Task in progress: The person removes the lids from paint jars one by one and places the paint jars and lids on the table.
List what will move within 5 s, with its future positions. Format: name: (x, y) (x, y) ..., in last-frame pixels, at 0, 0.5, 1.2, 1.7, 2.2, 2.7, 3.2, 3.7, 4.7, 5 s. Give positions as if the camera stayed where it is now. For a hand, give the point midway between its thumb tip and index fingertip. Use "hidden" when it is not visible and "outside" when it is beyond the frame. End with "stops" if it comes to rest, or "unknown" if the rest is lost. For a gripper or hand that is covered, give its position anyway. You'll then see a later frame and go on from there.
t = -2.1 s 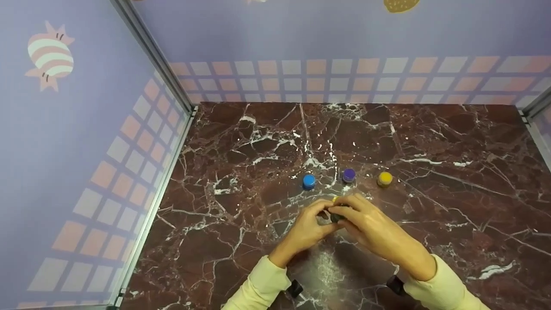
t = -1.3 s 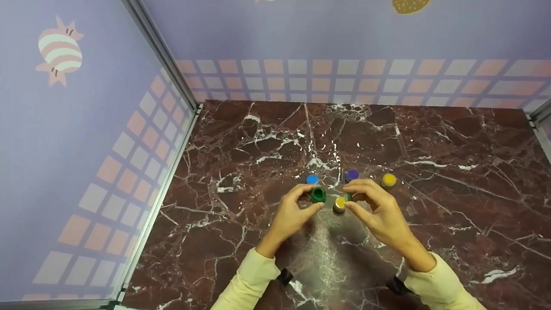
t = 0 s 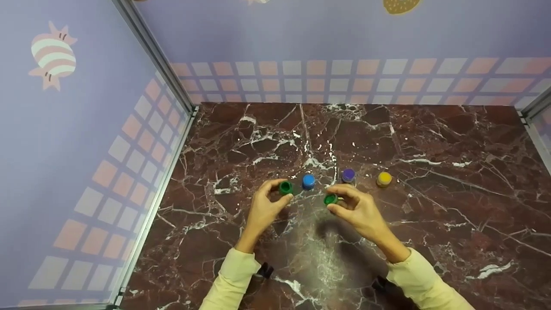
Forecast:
green paint jar: (285, 188) (277, 189) (272, 192) (272, 194) (270, 195) (270, 195) (268, 196) (269, 196) (266, 199) (266, 200)
green jar lid: (330, 200) (316, 203) (303, 206) (298, 205) (294, 203) (292, 203) (291, 202) (289, 202) (283, 203) (283, 203)
left hand: (286, 185) (278, 185) (273, 188) (274, 190) (272, 191) (271, 191) (269, 191) (270, 192) (267, 194) (265, 194)
right hand: (324, 196) (310, 199) (296, 200) (290, 201) (287, 199) (285, 198) (285, 197) (285, 197) (279, 198) (279, 197)

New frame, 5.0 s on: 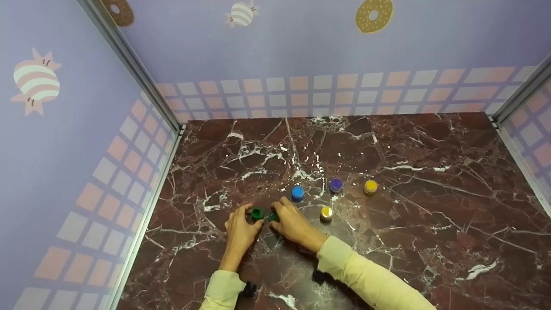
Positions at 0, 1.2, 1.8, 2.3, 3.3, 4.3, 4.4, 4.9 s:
left hand: (255, 209) (280, 205) (304, 209) (315, 211) (325, 211) (327, 210) stops
right hand: (269, 210) (315, 197) (320, 199) (329, 199) (346, 203) (339, 205) (338, 205) (332, 201)

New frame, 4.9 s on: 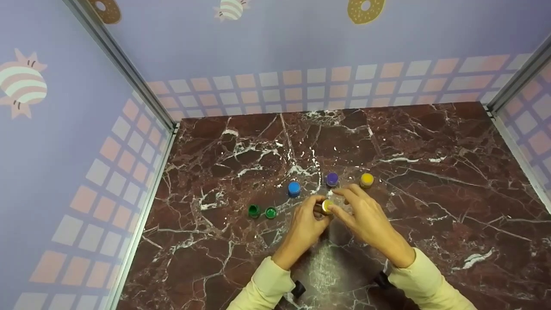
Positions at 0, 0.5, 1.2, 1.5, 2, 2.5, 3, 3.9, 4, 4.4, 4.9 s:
left hand: (325, 204) (324, 206) (328, 208) (328, 209) (330, 212) (329, 212) (328, 211) (331, 206) (332, 206) (334, 207) (335, 210)
right hand: (328, 195) (318, 201) (324, 205) (323, 206) (323, 212) (322, 206) (322, 204) (325, 203) (324, 203) (326, 206) (327, 212)

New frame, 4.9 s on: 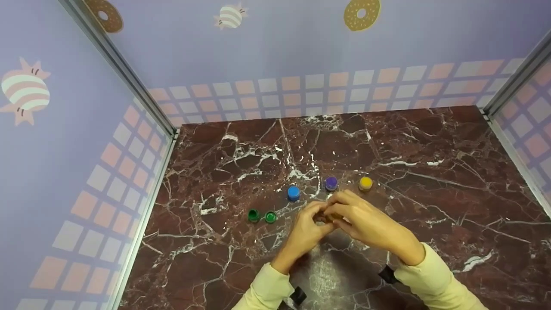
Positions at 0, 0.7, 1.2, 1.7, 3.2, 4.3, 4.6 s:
right hand: (326, 215) (327, 195) (322, 206) (327, 210) (328, 221) (324, 206) (324, 207)

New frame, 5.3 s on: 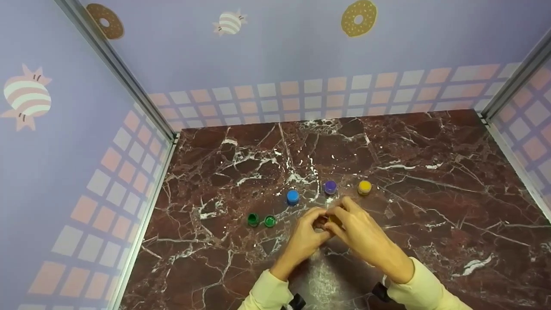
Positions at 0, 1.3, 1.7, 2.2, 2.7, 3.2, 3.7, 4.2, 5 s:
right hand: (324, 216) (324, 222) (323, 219) (325, 209) (325, 215) (325, 219) (325, 223) (327, 227) (324, 211)

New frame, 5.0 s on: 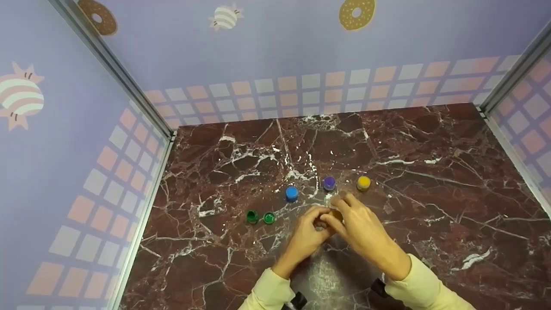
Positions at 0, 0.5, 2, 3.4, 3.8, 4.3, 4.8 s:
yellow paint jar: (324, 221) (324, 223) (321, 225) (326, 208) (325, 207) (321, 207) (316, 207)
yellow jar lid: (336, 214) hidden hidden (339, 205) (341, 204) (337, 206) (332, 207)
left hand: (332, 217) (333, 220) (331, 221) (326, 205) (326, 205) (322, 204) (317, 204)
right hand: (323, 208) (327, 217) (324, 222) (332, 202) (334, 202) (334, 203) (329, 203)

